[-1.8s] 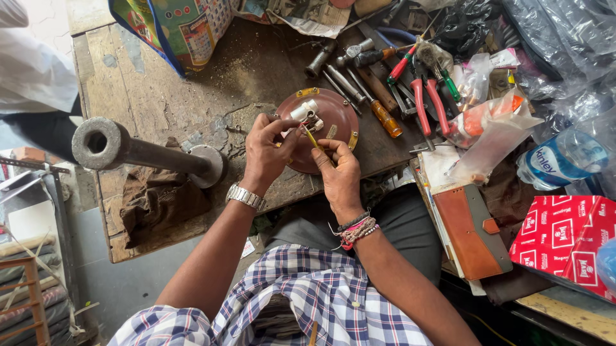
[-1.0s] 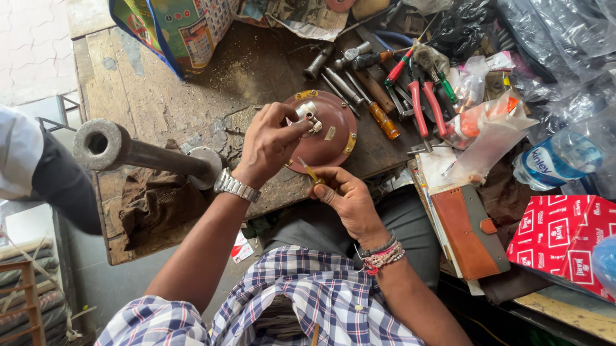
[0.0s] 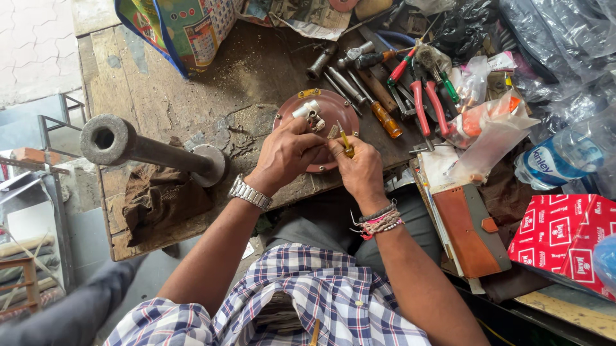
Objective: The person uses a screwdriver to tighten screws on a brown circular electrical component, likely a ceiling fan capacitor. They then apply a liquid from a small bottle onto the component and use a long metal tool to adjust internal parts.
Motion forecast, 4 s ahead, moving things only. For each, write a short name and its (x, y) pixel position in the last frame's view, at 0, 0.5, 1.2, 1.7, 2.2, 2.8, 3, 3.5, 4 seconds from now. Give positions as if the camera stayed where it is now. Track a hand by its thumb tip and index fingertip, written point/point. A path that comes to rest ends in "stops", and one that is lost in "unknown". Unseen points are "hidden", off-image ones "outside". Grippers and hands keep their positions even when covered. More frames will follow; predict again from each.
small yellow tester screwdriver: (346, 143) (349, 144) (364, 169) (359, 166) (351, 146) (346, 116) (339, 119) stops
left hand: (321, 150)/(322, 143) (323, 154)/(323, 141) (309, 133)/(308, 131) (307, 132)/(308, 130) (314, 133)/(311, 129) (313, 132)/(311, 126) (313, 133)/(311, 126) (310, 135)/(308, 131) (309, 136)/(307, 134)
right hand: (330, 142)/(333, 146) (331, 144)/(332, 144) (346, 168)/(345, 168) (340, 167)/(339, 167) (342, 153)/(349, 135) (335, 128)/(331, 114) (329, 136)/(323, 119) stops

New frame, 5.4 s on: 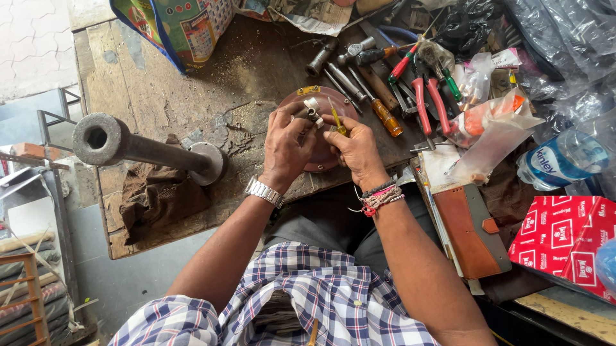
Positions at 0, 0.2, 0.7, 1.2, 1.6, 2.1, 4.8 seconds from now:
small yellow tester screwdriver: (338, 120) (341, 121) (384, 234) (387, 215) (387, 212) (388, 213) (374, 143)
left hand: (314, 132)/(310, 125) (311, 132)/(305, 119) (285, 142)/(286, 135) (296, 135)/(294, 118) (312, 136)/(310, 129) (310, 131)/(309, 126) unknown
right hand: (325, 134)/(322, 118) (330, 134)/(329, 116) (372, 236)/(373, 231) (374, 218)/(374, 213) (373, 214)/(373, 210) (374, 215)/(375, 212) (362, 137)/(366, 144)

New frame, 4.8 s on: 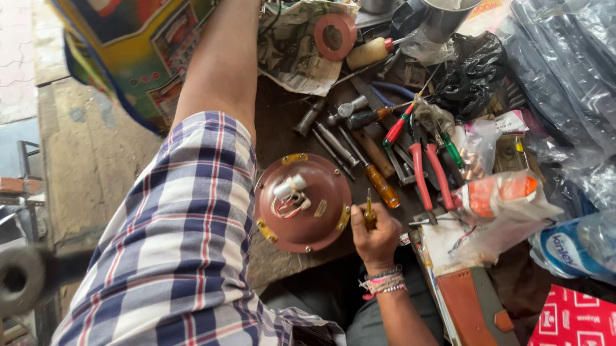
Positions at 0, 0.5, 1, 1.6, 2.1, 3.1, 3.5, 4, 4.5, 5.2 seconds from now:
small yellow tester screwdriver: (369, 211) (368, 220) (365, 207) (355, 227) (333, 284) (313, 270) (287, 268) (282, 264) (285, 264) (288, 267)
small off-white terminal connector block: hidden hidden hidden (285, 198) (295, 214) (284, 219) (266, 243) (264, 244) (241, 232) (241, 237)
right hand: (355, 205)/(360, 212) (353, 209)/(359, 217) (353, 203)/(359, 209) (351, 243)/(358, 216) (330, 287)/(338, 274) (312, 282)/(324, 263) (289, 279)/(298, 267) (292, 268)/(297, 263) (291, 274)/(296, 265) (289, 276)/(297, 263)

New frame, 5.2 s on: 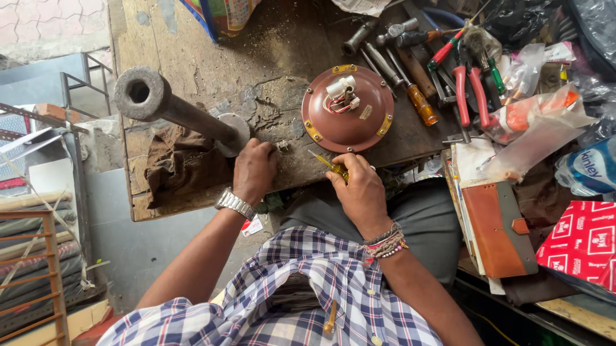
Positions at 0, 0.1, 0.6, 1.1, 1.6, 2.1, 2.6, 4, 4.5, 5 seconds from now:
small yellow tester screwdriver: (329, 165) (328, 165) (328, 167) (334, 163) (353, 149) (397, 106) (381, 96) stops
left hand: (277, 152)/(272, 151) (280, 155)/(274, 151) (284, 152)/(276, 150) (280, 151)/(272, 152) (332, 142)/(334, 150) (335, 122)/(336, 103) (343, 113)/(341, 107) (347, 110)/(345, 103) stops
right hand: (329, 174)/(337, 162) (327, 174)/(335, 164) (324, 174)/(333, 163) (329, 170)/(337, 159) (341, 149)/(342, 142) (373, 110)/(372, 107) (360, 103)/(359, 98) stops

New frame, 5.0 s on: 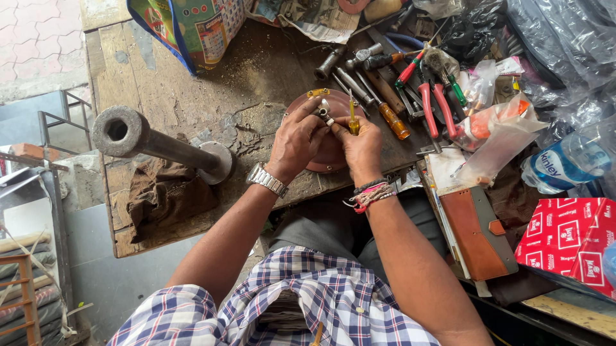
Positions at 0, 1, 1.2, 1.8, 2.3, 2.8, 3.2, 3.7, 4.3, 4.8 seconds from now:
left hand: (326, 130)/(322, 124) (330, 127)/(334, 107) (332, 130)/(340, 115) (337, 125)/(346, 117) (337, 128)/(345, 119) (331, 126)/(335, 122) (333, 127)/(336, 121) (335, 127)/(342, 119) stops
right hand: (332, 124)/(334, 121) (335, 125)/(344, 118) (334, 124)/(342, 120) (334, 126)/(341, 123) (336, 128)/(344, 126) (349, 131)/(354, 128) (338, 130)/(344, 127) (336, 125)/(346, 125) (336, 123)/(348, 124) (337, 120)/(358, 112)

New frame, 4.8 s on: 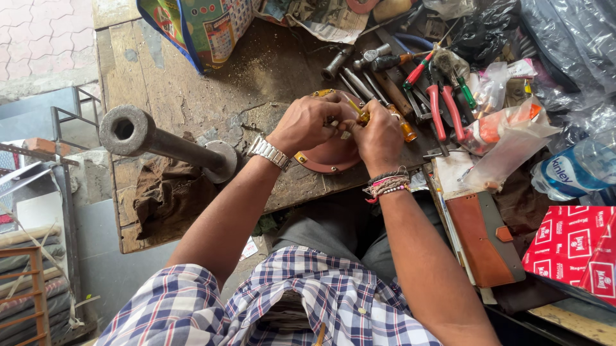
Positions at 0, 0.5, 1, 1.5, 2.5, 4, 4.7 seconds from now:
small yellow tester screwdriver: (358, 111) (359, 115) (360, 116) (361, 118) (362, 144) (358, 144) (356, 143)
right hand: (343, 121)/(364, 113) (341, 127)/(366, 128) (340, 128)/(365, 130) (341, 129)/(366, 130) (356, 150)/(364, 137) (351, 144)/(364, 140) (351, 141)/(364, 141)

